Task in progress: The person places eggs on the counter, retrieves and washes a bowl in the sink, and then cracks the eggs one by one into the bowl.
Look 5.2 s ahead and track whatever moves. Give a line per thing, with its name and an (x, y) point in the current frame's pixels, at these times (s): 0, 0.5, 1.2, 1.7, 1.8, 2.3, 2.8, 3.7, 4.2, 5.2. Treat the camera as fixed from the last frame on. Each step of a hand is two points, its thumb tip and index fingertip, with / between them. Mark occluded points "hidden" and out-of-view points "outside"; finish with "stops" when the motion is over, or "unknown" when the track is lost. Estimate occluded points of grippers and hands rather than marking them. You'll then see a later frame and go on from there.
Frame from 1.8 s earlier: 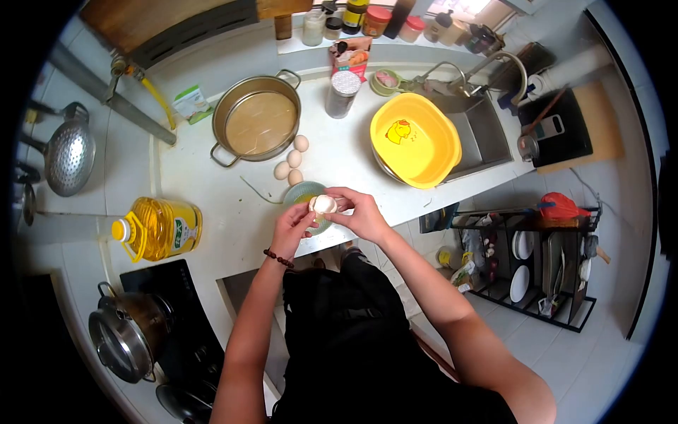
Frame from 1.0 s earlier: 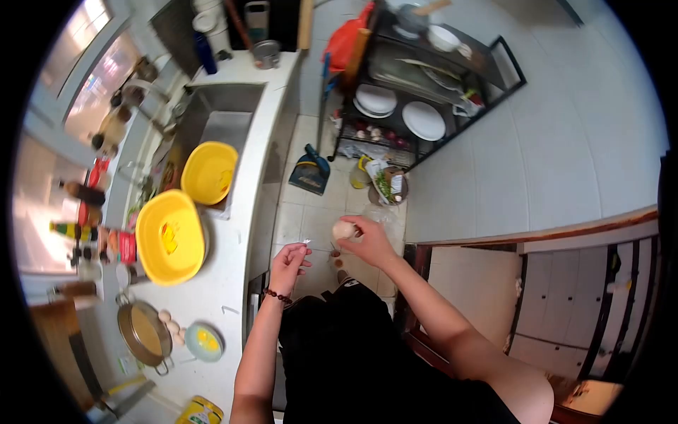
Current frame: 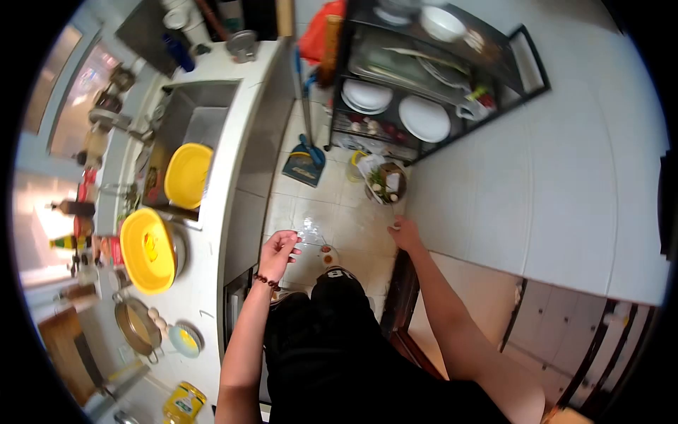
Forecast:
brown egg: (165, 335) (165, 335) (165, 335) (166, 340) (162, 343) (171, 336) (170, 338) (171, 350) (170, 349) (166, 351)
left hand: (294, 236)/(296, 234) (193, 308)/(196, 304) (172, 371)/(174, 367) (178, 369)/(180, 366) (177, 367)/(180, 364) (185, 357)/(177, 354) (186, 359)/(178, 355) (173, 357)/(164, 352) stops
right hand: (388, 229)/(395, 217) (196, 279)/(193, 270) (162, 340)/(161, 338) (165, 337)/(163, 336) (163, 342)/(158, 340) (175, 341)/(166, 335) (175, 343)/(165, 338) (174, 352)/(171, 347) (173, 351)/(167, 348) (167, 357)/(162, 349)

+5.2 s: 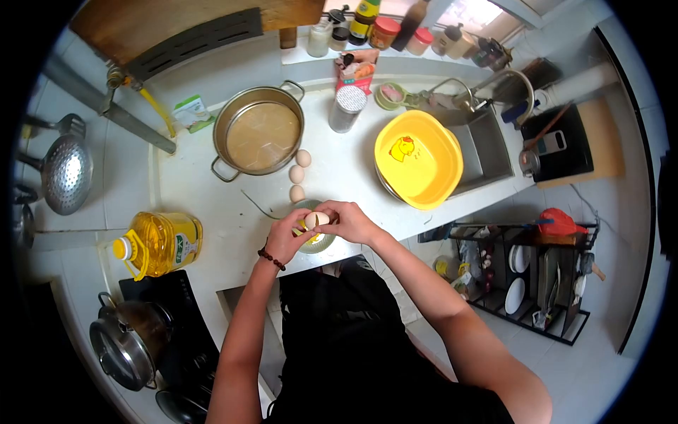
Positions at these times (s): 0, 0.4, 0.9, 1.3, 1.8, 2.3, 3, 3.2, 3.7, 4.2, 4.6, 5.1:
brown egg: (317, 219) (387, 238) (482, 329) (499, 343) (500, 311) hidden hidden hidden hidden hidden hidden hidden
brown egg: (297, 193) (297, 193) (297, 193) (297, 193) (297, 193) (297, 193) (297, 193) (297, 193) (297, 193) (289, 198) (328, 203) (336, 216)
left hand: (316, 233)/(310, 212) (381, 250)/(380, 229) (473, 320)/(478, 306) (486, 330)/(488, 319) (490, 316)/(491, 306) (487, 310)/(486, 298) (402, 270)/(391, 259) (350, 249)/(340, 239) (285, 243)/(280, 236) (283, 254)/(277, 249) (294, 244)/(279, 227) (297, 243)/(284, 228)
right hand: (319, 229)/(317, 213) (382, 246)/(384, 230) (479, 329)/(482, 325) (497, 341)/(500, 340) (495, 320)/(502, 322) (475, 318)/(481, 315) (448, 269)/(446, 257) (407, 253)/(404, 240) (311, 196)/(297, 192) (299, 197)/(289, 195) (332, 212)/(327, 195) (339, 225)/(338, 208)

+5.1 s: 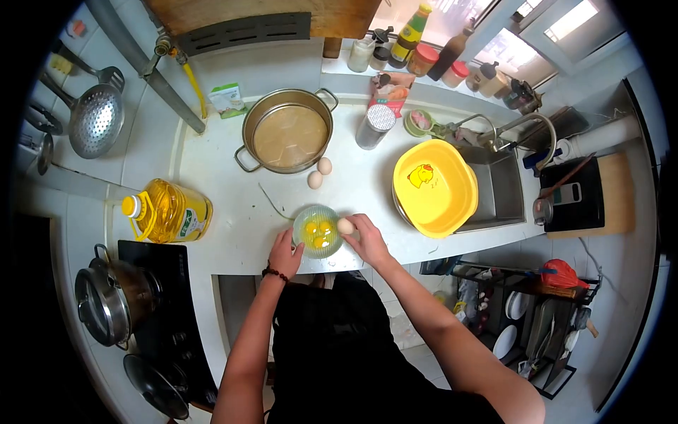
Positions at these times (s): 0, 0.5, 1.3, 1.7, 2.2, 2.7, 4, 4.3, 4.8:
brown egg: (345, 226) (338, 227) (314, 229) (314, 232) (313, 233) (314, 235) (315, 225) (321, 236) (368, 264)
left hand: (302, 245)/(292, 228) (307, 245)/(301, 222) (315, 240)/(311, 222) (314, 241)/(311, 225) (314, 242)/(311, 226) (310, 243)/(312, 227) (305, 237)/(305, 218) (315, 244)/(312, 228) (360, 271)/(363, 256)
right hand: (346, 235)/(349, 219) (337, 236)/(341, 217) (320, 239)/(319, 222) (318, 243)/(316, 227) (316, 243)/(317, 228) (323, 244)/(317, 228) (328, 238)/(318, 221) (329, 247)/(326, 230) (363, 274)/(369, 257)

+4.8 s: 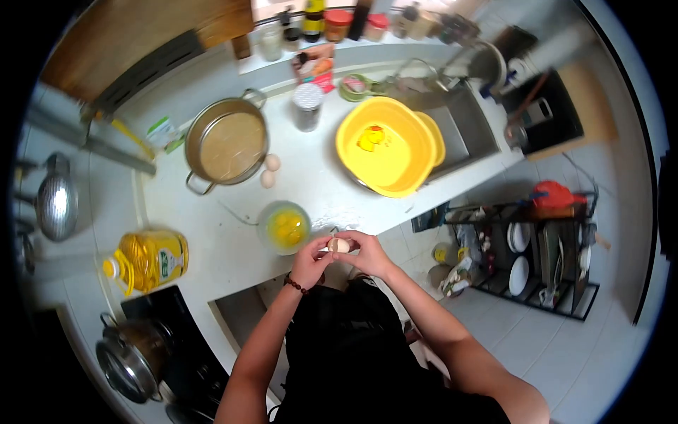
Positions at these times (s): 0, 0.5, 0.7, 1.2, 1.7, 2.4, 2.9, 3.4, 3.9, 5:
brown egg: (339, 245) (456, 294) (489, 316) (509, 295) hidden hidden hidden hidden hidden hidden
brown egg: (268, 178) (268, 178) (268, 178) (268, 178) (268, 178) (268, 178) (268, 178) (261, 182) (308, 209) (278, 226)
left hand: (333, 254)/(332, 238) (443, 287)/(441, 278) (467, 305)/(464, 298) (483, 306)/(480, 298) (471, 290)/(466, 283) (316, 237)/(312, 230) (272, 253)/(266, 249) (276, 255)/(266, 250) (283, 251)/(271, 243) (286, 238)/(272, 221)
right hand: (335, 257)/(336, 238) (453, 300)/(462, 289) (487, 320)/(494, 315) (500, 310)/(511, 307) (493, 294)/(498, 288) (348, 217)/(344, 203) (275, 183)/(263, 181) (267, 184)/(260, 177) (311, 217)/(306, 200) (280, 226)/(276, 222)

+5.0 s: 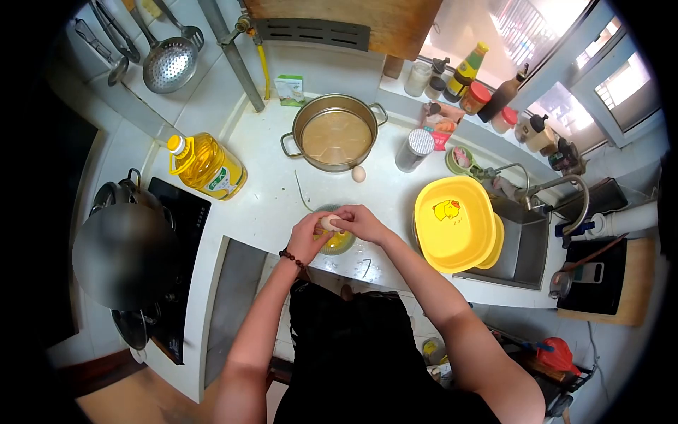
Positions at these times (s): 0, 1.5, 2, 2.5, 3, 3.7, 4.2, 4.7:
brown egg: (331, 223) (333, 223) (332, 222) (329, 220) (337, 226) (424, 373) (460, 419) hidden
left hand: (331, 235)/(330, 214) (328, 232)/(327, 217) (325, 231)/(329, 215) (322, 231)/(323, 213) (328, 231)/(327, 220) (412, 348)/(412, 344) (450, 416)/(450, 410) (456, 409)/(455, 403)
right hand: (332, 223)/(332, 218) (343, 232)/(334, 220) (345, 229)/(336, 220) (339, 230)/(332, 212) (328, 240)/(338, 215) (418, 377)/(434, 373) (459, 421)/outside (433, 417)/(438, 416)

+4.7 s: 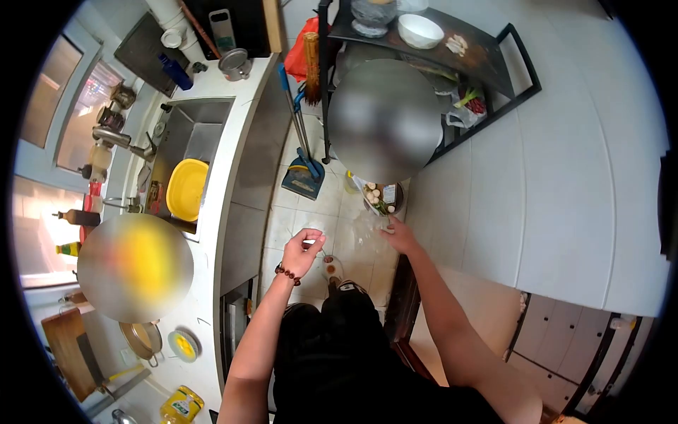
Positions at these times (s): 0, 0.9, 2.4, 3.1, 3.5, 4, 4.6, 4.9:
brown egg: (154, 319) (154, 319) (158, 337) (168, 342) (170, 343) (165, 355) (168, 360) (169, 361)
left hand: (324, 239)/(320, 235) (190, 329)/(192, 326) (186, 362)/(181, 360) (191, 360)/(183, 358) (190, 360)/(182, 359) (171, 367)/(159, 361) stops
right hand: (378, 232)/(390, 215) (183, 307)/(178, 295) (160, 342)/(152, 337) (171, 345)/(162, 344) (173, 345)/(164, 344) (165, 358)/(162, 353) (171, 364)/(165, 356) (172, 364)/(166, 357)

